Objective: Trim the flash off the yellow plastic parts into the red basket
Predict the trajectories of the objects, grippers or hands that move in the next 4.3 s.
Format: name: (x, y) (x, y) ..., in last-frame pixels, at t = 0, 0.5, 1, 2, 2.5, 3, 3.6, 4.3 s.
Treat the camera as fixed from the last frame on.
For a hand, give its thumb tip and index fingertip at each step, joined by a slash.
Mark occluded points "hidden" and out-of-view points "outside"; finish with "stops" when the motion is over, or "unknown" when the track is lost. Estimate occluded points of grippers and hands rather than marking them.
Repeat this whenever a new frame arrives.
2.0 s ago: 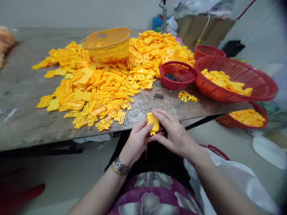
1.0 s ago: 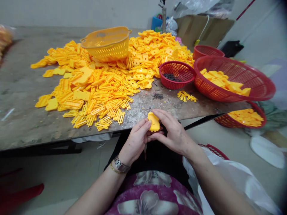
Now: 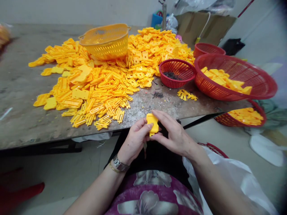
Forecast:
yellow plastic casing with smooth cover: (152, 124) (156, 124) (158, 126) (241, 69) hidden hidden hidden hidden
left hand: (154, 124)/(157, 122) (158, 128)/(161, 122) (158, 131)/(162, 129) (154, 119)/(154, 115) (153, 117)/(155, 114) (147, 112)/(149, 110) (89, 108)/(93, 99) (76, 97)/(77, 96)
right hand: (153, 136)/(151, 112) (161, 122)/(157, 119) (161, 123)/(158, 123) (251, 60)/(245, 66) (235, 59)/(231, 58) (154, 86)/(153, 86) (143, 110)/(138, 110) (150, 120)/(145, 119)

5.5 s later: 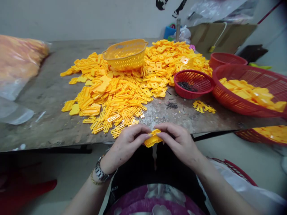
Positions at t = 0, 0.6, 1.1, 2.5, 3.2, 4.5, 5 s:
yellow ribbed plastic shell plate: (153, 138) (155, 133) (155, 134) (153, 121) (154, 123) (151, 120) (154, 124)
yellow slotted plastic strip: hidden hidden hidden hidden hidden (153, 103) (163, 117)
left hand: (150, 135)/(153, 136) (155, 138)/(155, 125) (156, 139)/(157, 128) (153, 119)/(156, 114) (153, 120)/(155, 113) (148, 118)/(150, 111) (151, 122)/(156, 115)
right hand: (159, 133)/(154, 130) (163, 133)/(161, 131) (162, 138)/(162, 139) (200, 113)/(195, 113) (166, 104)/(163, 105) (160, 105)/(159, 106) (176, 122)/(168, 120)

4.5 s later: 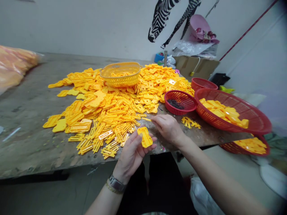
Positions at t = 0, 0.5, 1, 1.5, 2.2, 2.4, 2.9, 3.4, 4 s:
yellow ribbed plastic shell plate: (145, 137) (148, 142) (154, 148) (163, 167) (161, 190) (166, 200) (179, 212) (179, 203) (171, 184)
yellow slotted plastic strip: (147, 119) (157, 134) (162, 138) (171, 151) (194, 177) (190, 186) (198, 201) (192, 198) (187, 151)
left hand: (142, 135)/(144, 128) (146, 139)/(150, 132) (151, 145)/(157, 141) (160, 164)/(167, 157) (158, 189)/(165, 172) (165, 201)/(169, 176) (182, 213)/(184, 184) (179, 203)/(184, 189) (171, 182)/(173, 171)
right hand: (154, 122)/(152, 123) (168, 139)/(161, 136) (166, 144)/(165, 130) (171, 156)/(167, 150) (199, 181)/(190, 170) (196, 190)/(183, 177) (203, 202)/(190, 184) (193, 206)/(185, 192) (192, 156)/(186, 150)

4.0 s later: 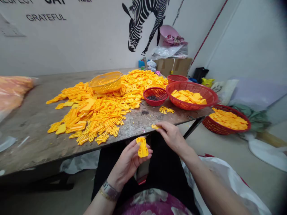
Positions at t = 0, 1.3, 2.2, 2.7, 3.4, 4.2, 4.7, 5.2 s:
yellow ribbed plastic shell plate: (142, 147) (138, 145) (138, 144) (134, 138) (131, 125) (133, 127) (135, 127) (137, 128)
yellow slotted plastic strip: (156, 127) (152, 113) (149, 114) (147, 114) (144, 121) (140, 128) (140, 129) (140, 131)
left hand: (141, 144)/(145, 140) (137, 141)/(141, 138) (137, 140)/(140, 137) (132, 135)/(135, 131) (129, 124)/(131, 120) (132, 127)/(133, 120) (134, 127)/(134, 120) (136, 129)/(136, 122)
right hand: (159, 129)/(155, 126) (153, 112)/(152, 113) (150, 114)/(149, 114) (148, 115)/(147, 115) (148, 123)/(144, 121) (143, 132)/(139, 129) (143, 133)/(140, 129) (143, 134)/(140, 130)

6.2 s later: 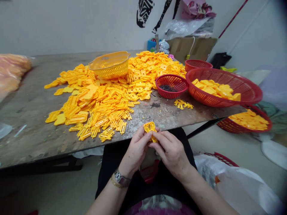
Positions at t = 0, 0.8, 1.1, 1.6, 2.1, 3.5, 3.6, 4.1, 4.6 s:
yellow ribbed plastic shell plate: (150, 130) (151, 133) (154, 136) (156, 138) (156, 139) (160, 141) (159, 140) (157, 140) (151, 139)
yellow slotted plastic strip: (154, 137) (152, 138) (154, 141) (157, 142) (157, 143) (160, 146) (159, 145) (157, 145) (150, 144)
left hand: (153, 132)/(156, 127) (156, 135)/(156, 127) (159, 138)/(160, 129) (160, 140)/(161, 130) (160, 141)/(162, 132) (158, 139)/(161, 132) (158, 138)/(160, 131) (159, 138)/(158, 134) (150, 136)/(153, 133)
right hand: (153, 144)/(151, 133) (153, 148)/(155, 125) (154, 148)/(154, 125) (157, 148)/(157, 128) (157, 151)/(158, 127) (158, 157)/(162, 129) (159, 159)/(162, 129) (185, 124)/(179, 117) (161, 106)/(157, 103)

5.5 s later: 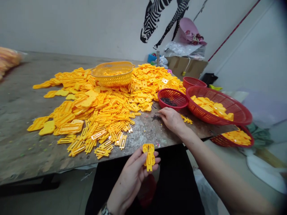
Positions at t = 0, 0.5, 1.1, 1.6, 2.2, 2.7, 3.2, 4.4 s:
yellow ribbed plastic shell plate: (149, 155) (149, 154) (150, 155) (150, 155) (150, 156) (151, 157) (153, 159) (155, 162)
yellow slotted plastic strip: (149, 162) (150, 161) (150, 161) (150, 161) (151, 162) (151, 163) (153, 165) (155, 168)
left hand: (147, 154)/(152, 150) (149, 154)/(151, 148) (150, 155)/(152, 149) (150, 155)/(152, 149) (152, 156)/(153, 149) (153, 158)/(153, 150) (155, 160)/(156, 153) (156, 161)/(158, 153)
right hand: (160, 115)/(158, 115) (161, 118)/(158, 118) (179, 122)/(181, 121) (178, 121)/(182, 121) (181, 119)/(182, 121) (182, 125)/(180, 128) (180, 124)/(181, 125) (175, 126)/(174, 127)

